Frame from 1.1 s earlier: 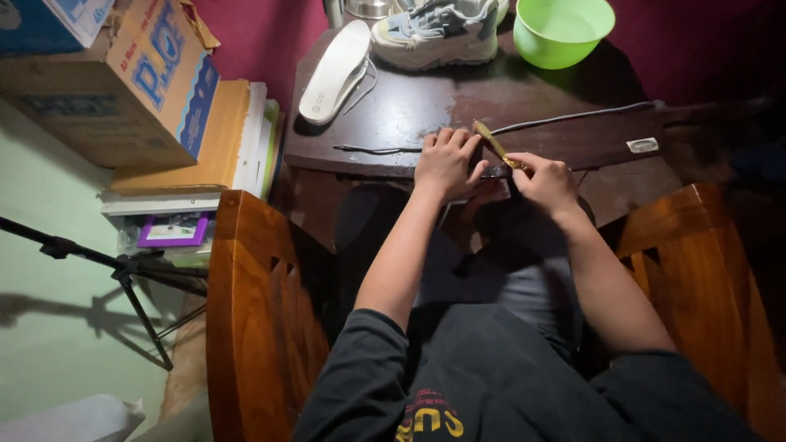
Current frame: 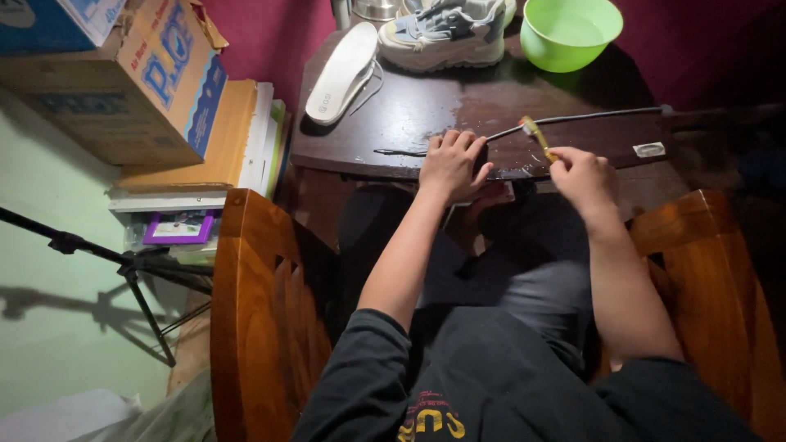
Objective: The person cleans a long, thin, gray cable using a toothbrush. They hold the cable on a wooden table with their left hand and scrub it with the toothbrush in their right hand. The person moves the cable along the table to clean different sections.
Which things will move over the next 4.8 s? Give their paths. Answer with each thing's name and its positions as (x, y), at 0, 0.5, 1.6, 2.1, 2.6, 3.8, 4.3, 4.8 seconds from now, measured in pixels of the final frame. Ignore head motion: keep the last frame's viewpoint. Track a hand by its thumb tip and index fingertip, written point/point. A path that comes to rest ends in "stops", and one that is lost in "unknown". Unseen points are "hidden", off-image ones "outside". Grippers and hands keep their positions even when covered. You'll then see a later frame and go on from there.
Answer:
yellow toothbrush: (540, 140) (526, 142) (543, 143) (509, 151) (516, 153) (540, 144) (511, 152) (542, 140)
right hand: (558, 165)/(549, 153) (542, 170)/(533, 155) (554, 168)/(545, 155) (530, 174)/(523, 160) (537, 173)/(529, 160) (555, 169)/(545, 155) (533, 177)/(524, 162) (551, 165)/(540, 154)

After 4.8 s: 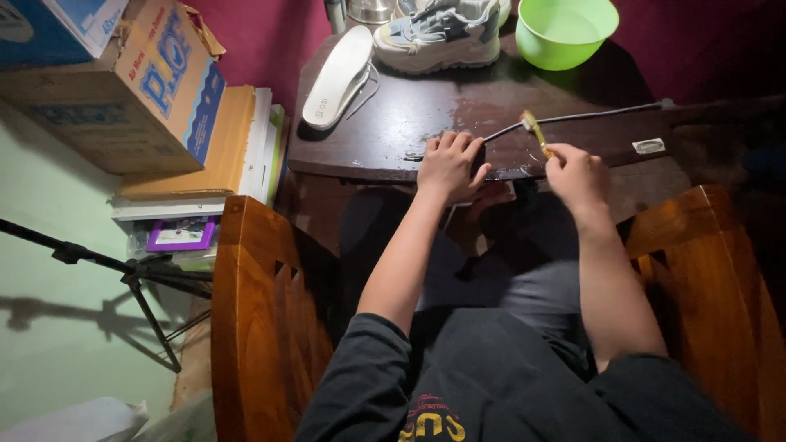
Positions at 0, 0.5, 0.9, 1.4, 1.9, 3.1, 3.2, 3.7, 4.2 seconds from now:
yellow toothbrush: (540, 138) (514, 146) (531, 135) (529, 146) (521, 146) (514, 147) (534, 141) (524, 146) (513, 153)

